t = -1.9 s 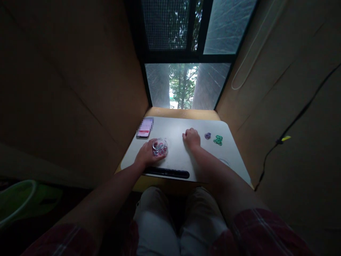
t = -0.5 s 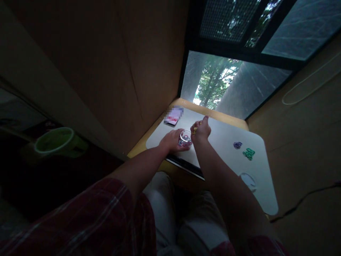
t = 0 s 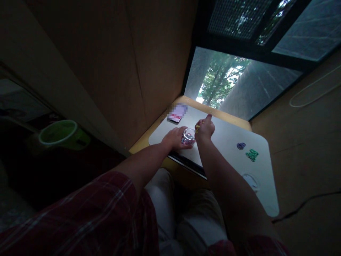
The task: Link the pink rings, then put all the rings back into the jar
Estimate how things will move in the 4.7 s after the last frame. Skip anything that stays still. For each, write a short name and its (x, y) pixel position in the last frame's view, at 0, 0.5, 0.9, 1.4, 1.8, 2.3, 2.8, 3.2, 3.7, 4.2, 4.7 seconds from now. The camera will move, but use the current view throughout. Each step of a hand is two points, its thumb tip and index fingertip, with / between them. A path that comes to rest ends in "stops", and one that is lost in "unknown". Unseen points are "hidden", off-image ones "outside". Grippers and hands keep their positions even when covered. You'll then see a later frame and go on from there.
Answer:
bunch of yellow rings: (197, 129) (197, 129) (199, 128) (196, 130) (196, 127) (196, 128) (200, 127) (197, 130) (193, 134) (190, 137) (189, 138)
right hand: (214, 112)/(203, 122) (215, 112)/(204, 123) (217, 113)/(206, 123) (208, 114)/(199, 125) (204, 113)/(197, 124) (206, 113)/(200, 125) (210, 114)/(201, 125) (199, 115)/(195, 127) (196, 116)/(193, 128) (195, 116)/(199, 125) (190, 128)/(194, 125)

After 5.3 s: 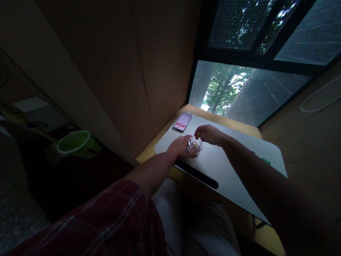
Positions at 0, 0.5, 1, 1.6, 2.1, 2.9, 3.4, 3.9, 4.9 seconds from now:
right hand: (200, 137)/(195, 138) (198, 141)/(198, 140) (200, 138)/(196, 140) (198, 138)/(195, 135) (221, 159)/(224, 150) (238, 148)/(242, 148) (230, 147)/(231, 154) (226, 147)/(227, 156) (228, 148)/(227, 157)

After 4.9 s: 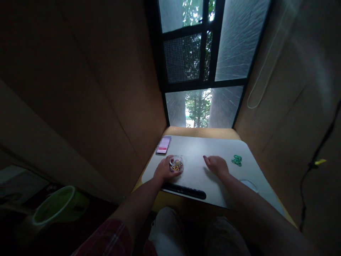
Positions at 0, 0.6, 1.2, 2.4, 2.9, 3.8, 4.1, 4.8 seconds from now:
right hand: (204, 156)/(209, 164) (204, 157)/(209, 163) (206, 158)/(209, 164) (207, 159)/(210, 164) (207, 154)/(209, 163) (173, 149)/(177, 158) (173, 157)/(176, 161) (173, 158)/(176, 158)

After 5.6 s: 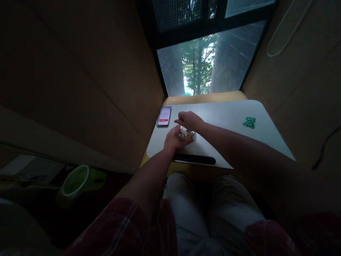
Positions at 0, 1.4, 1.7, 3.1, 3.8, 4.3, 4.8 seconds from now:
bunch of purple rings: hidden (187, 125) (190, 132) stops
right hand: (176, 121)/(180, 121) (175, 116)/(181, 118) (174, 116)/(180, 118) (254, 96)/(255, 96) (241, 119)/(244, 119) (241, 120)/(242, 125) unknown

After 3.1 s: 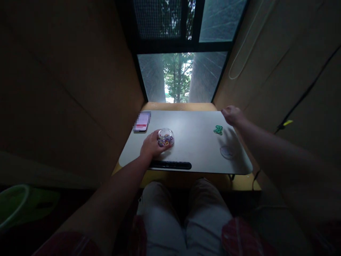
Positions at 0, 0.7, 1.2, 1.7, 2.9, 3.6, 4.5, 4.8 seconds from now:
bunch of green rings: (218, 129) hidden hidden hidden hidden (191, 128) (170, 122) (163, 121)
right hand: (221, 108)/(221, 108) (212, 127)/(215, 127) (212, 128)/(213, 132) unknown

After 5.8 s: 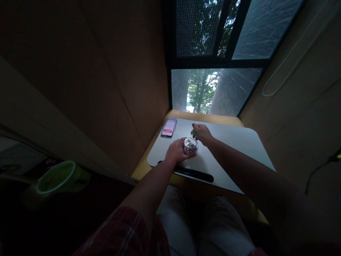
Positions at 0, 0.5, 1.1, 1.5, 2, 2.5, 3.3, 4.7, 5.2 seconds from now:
bunch of green rings: (194, 134) (194, 135) (195, 134) (195, 135) (195, 133) (196, 134) (195, 135) (193, 140) (187, 143)
right hand: (192, 123)/(192, 131) (191, 125)/(192, 133) (190, 123)/(192, 130) (190, 123)/(191, 129) (192, 123)/(192, 127) (192, 123)/(191, 129) (191, 124)/(189, 130) (187, 128)/(189, 134) (188, 124)/(190, 131)

